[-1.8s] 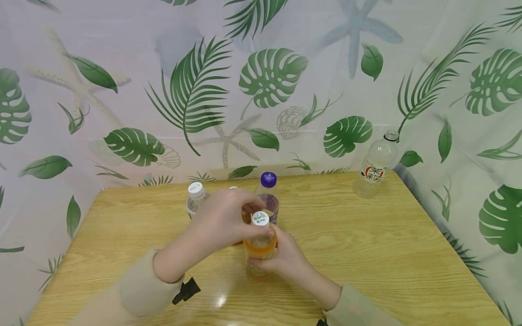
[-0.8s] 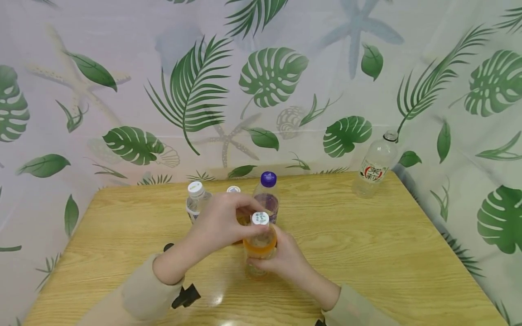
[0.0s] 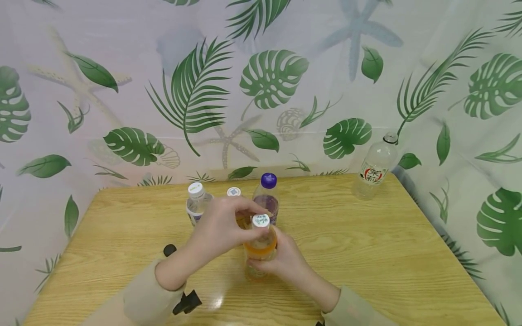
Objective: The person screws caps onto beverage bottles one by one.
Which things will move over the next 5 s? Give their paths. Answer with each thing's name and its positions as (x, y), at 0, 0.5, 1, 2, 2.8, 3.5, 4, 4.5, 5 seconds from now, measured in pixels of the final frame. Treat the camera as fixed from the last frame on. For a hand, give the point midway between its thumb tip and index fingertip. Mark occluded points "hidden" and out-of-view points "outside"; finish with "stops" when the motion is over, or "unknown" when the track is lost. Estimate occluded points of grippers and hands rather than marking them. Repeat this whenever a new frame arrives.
left hand: (275, 218) (277, 219) (277, 220) (281, 220) (280, 221) (280, 222) (281, 224) (279, 223) (264, 231)

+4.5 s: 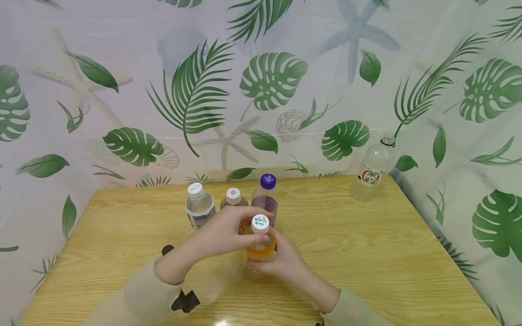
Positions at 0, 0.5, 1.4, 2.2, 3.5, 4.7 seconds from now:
orange-labeled bottle: (260, 252) (259, 250) (260, 249) (259, 248) (295, 235) (294, 212)
white cap with green print: (260, 223) (260, 224) (261, 224) (259, 224) (297, 208) (299, 184)
left hand: (278, 223) (263, 231) (264, 240) (266, 243) (293, 234) (293, 230)
right hand: (258, 238) (259, 240) (263, 251) (271, 249) (304, 237) (301, 214)

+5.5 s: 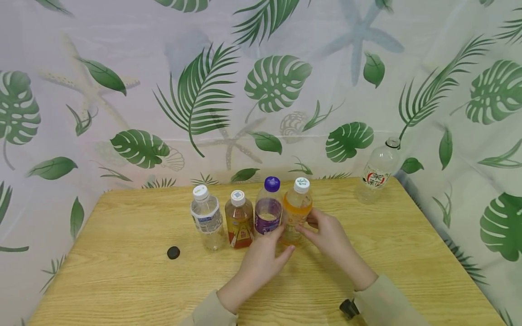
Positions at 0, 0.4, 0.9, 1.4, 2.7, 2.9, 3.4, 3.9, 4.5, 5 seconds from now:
left hand: (296, 228) (295, 229) (294, 230) (284, 241) (218, 245) (209, 242) (197, 240) (190, 244) stops
right hand: (304, 215) (304, 215) (304, 215) (312, 219) (361, 214) (366, 206) (378, 189) (388, 180) (386, 172) (382, 165)

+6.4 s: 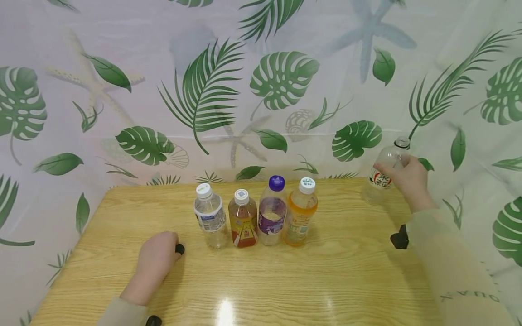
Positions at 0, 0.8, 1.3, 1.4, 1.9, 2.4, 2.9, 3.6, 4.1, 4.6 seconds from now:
clear bottle with black neck ring: (385, 171) (386, 171) (387, 171) (388, 169) (382, 161) (380, 152) (357, 172) (310, 212) (290, 232) (283, 244)
right hand: (388, 159) (388, 160) (389, 160) (389, 160) (381, 151) (378, 142) (352, 162) (309, 201) (291, 219) (285, 226)

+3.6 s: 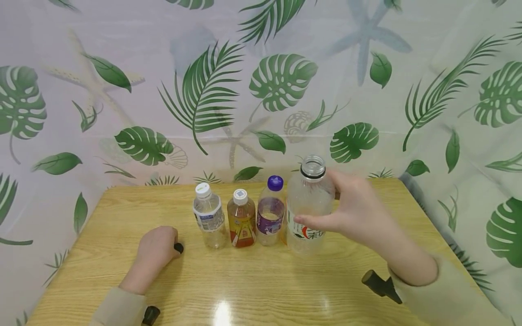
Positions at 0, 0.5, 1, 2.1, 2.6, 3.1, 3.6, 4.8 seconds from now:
clear bottle with black neck ring: (308, 212) (289, 231) (281, 243) (276, 251) stops
right hand: (307, 201) (289, 219) (283, 226) (277, 234) (278, 233) (277, 233) (275, 231) (273, 230)

